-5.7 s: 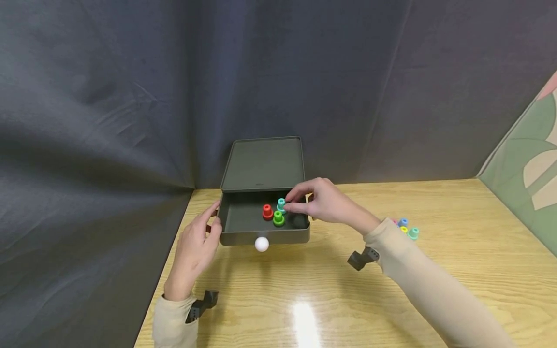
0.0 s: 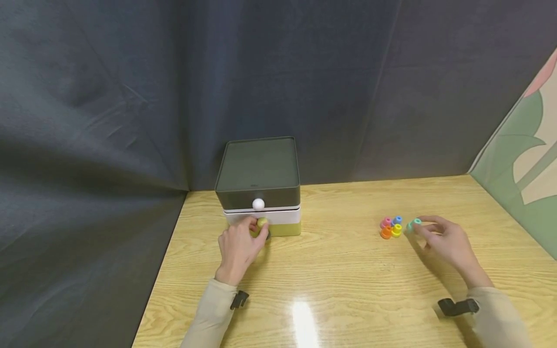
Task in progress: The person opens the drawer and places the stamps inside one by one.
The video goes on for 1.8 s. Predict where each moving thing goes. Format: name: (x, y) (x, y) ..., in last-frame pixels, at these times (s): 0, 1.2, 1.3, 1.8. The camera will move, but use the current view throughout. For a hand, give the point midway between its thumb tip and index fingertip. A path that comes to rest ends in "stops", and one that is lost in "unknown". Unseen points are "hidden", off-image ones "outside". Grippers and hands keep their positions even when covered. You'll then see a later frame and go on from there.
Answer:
mint green stamp: (413, 225) (392, 213) (388, 212) (363, 209)
white drawer with yellow-green knob: (263, 217) (261, 224) stops
left hand: (269, 226) (268, 242) (268, 244) (267, 250)
right hand: (422, 222) (401, 210) (397, 211) (372, 208)

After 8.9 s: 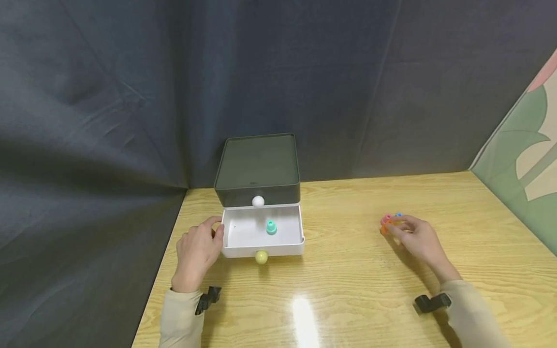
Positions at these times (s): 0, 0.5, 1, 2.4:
orange stamp: (386, 228) (384, 220) (373, 213) (321, 204)
right hand: (394, 223) (392, 215) (380, 209) (329, 203)

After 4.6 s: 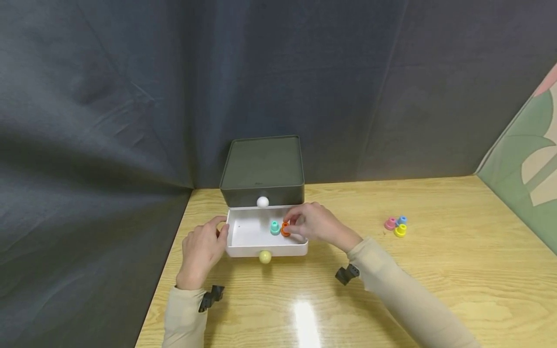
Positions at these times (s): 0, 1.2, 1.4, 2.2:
left hand: (232, 222) (260, 238) (268, 252) (270, 260)
right hand: (291, 229) (305, 215) (313, 213) (341, 222)

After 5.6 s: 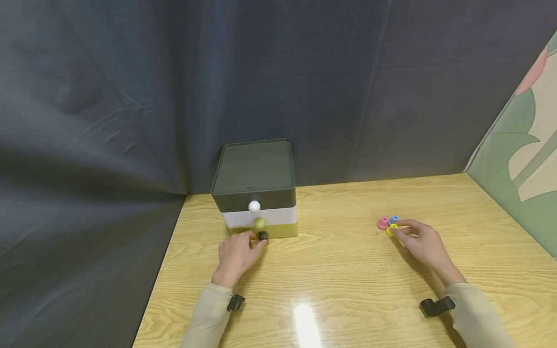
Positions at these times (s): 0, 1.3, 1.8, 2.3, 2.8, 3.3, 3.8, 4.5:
olive green drawer with dark knob: (264, 231) (262, 234) (263, 240) (263, 244) stops
yellow stamp: (392, 230) (393, 232) (394, 231) (393, 230) (388, 226) (380, 222) (365, 218) (342, 218)
left hand: (268, 240) (269, 247) (268, 258) (266, 267) (264, 276) (244, 244) (236, 241) (233, 243)
right hand: (400, 227) (402, 229) (403, 228) (403, 226) (398, 223) (387, 220) (373, 218) (350, 217)

